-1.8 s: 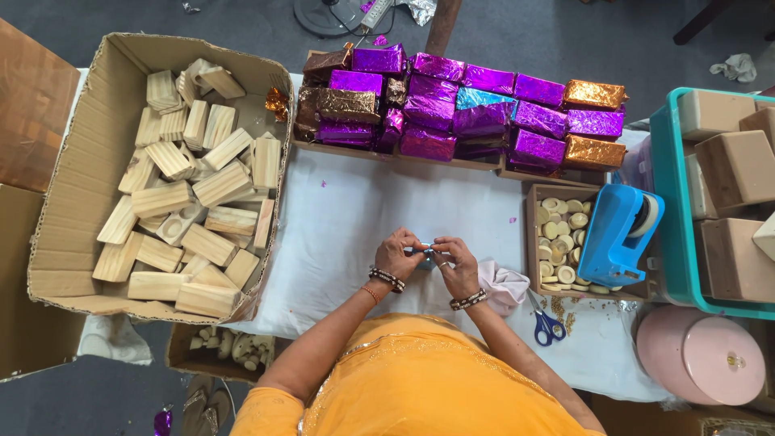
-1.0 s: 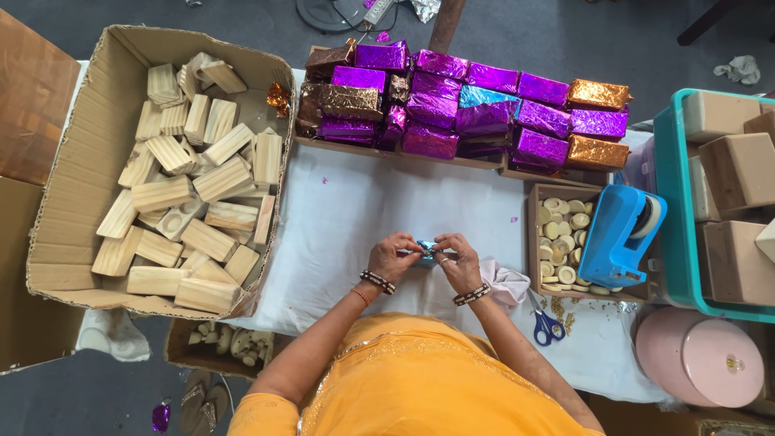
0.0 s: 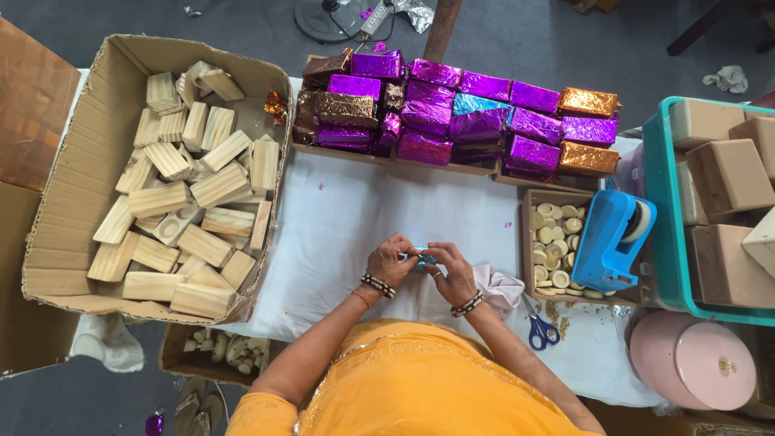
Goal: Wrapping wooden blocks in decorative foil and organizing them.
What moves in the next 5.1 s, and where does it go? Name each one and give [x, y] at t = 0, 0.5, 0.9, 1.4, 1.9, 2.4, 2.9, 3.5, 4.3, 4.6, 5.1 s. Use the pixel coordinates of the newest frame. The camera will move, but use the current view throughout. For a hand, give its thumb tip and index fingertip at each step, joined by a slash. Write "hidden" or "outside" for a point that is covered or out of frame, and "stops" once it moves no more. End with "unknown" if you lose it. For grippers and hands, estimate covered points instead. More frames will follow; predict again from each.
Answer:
right hand: [428, 267]/[427, 253] [431, 268]/[428, 260] [438, 269]/[428, 261] [438, 272]/[428, 261] [440, 271]/[434, 264] [560, 265]/[562, 259] [636, 265]/[641, 269] [632, 260]/[634, 262] [626, 273]/[630, 274] [622, 274]/[626, 275] [621, 277]/[626, 277]

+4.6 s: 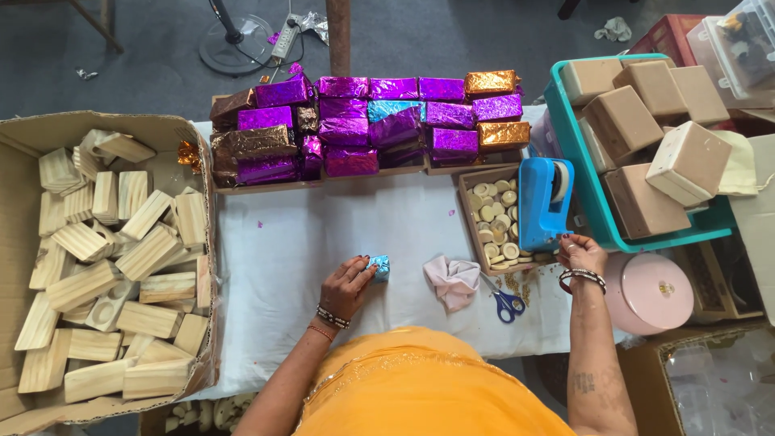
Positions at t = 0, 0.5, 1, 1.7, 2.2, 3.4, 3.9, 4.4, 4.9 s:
right hand: [563, 236]/[567, 236] [563, 239]/[568, 238] [561, 242]/[566, 243] [572, 244]/[568, 249] [562, 240]/[563, 242] [559, 242]/[562, 245] [509, 254]/[512, 248] [382, 261]/[382, 261] [386, 268]/[389, 268]

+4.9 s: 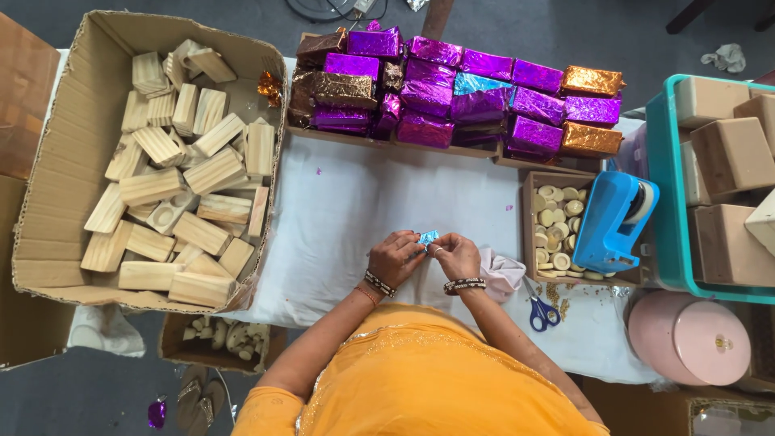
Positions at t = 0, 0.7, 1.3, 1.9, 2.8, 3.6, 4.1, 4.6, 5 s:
blue foil-wrapped block: [427, 240] [428, 241] [424, 243] [424, 236] [523, 180] [541, 108] [548, 110] stops
left hand: [422, 254]/[420, 246] [422, 255]/[426, 243] [419, 260]/[422, 244] [400, 222]/[397, 220] [379, 249]/[369, 220] stops
right hand: [433, 246]/[435, 247] [431, 251]/[445, 249] [446, 255]/[451, 254] [440, 262]/[440, 240] [542, 192]/[545, 193] [570, 108]/[566, 115] [479, 246]/[486, 230] [473, 271]/[482, 251] [475, 272]/[483, 252]

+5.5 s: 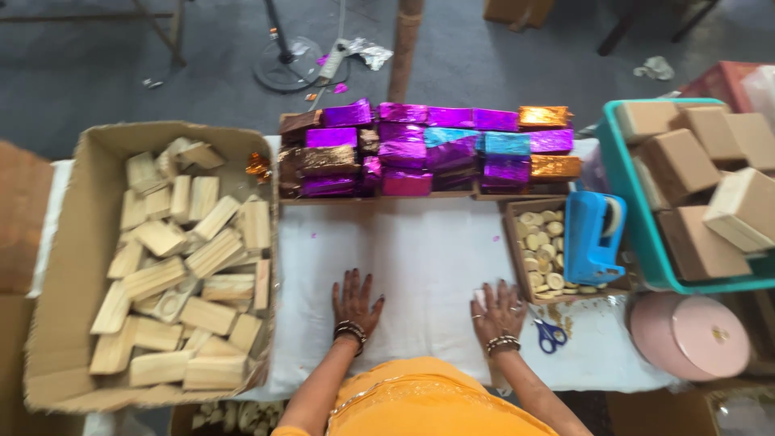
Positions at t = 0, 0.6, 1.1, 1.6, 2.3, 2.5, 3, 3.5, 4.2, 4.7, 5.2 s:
plain wooden block: [214, 254] [214, 254] [214, 254] [222, 241] [348, 260] [378, 262] [402, 281] [405, 289] [392, 296] [397, 300] [402, 296]
pale pink cloth: [488, 309] [488, 309] [488, 309] [488, 309] [488, 309] [488, 309] [454, 319] [450, 316] [394, 289] [415, 267] [433, 270]
left hand: [379, 299]/[366, 274] [350, 294]/[346, 270] [248, 257]/[198, 222] [234, 256]/[206, 236] [349, 281]/[344, 240] [379, 283]/[367, 243] [397, 294]/[389, 261] [403, 310]/[387, 275] [395, 316]/[381, 287] [398, 318]/[386, 291] [399, 318]/[386, 294]
right hand: [475, 302]/[488, 285] [447, 310]/[453, 295] [448, 319]/[457, 299] [446, 319]/[456, 301] [444, 321]/[452, 302] [441, 323]/[449, 302] [447, 339]/[453, 308] [456, 336]/[451, 309] [387, 304]/[385, 283] [408, 279]/[409, 263] [427, 278]/[427, 265]

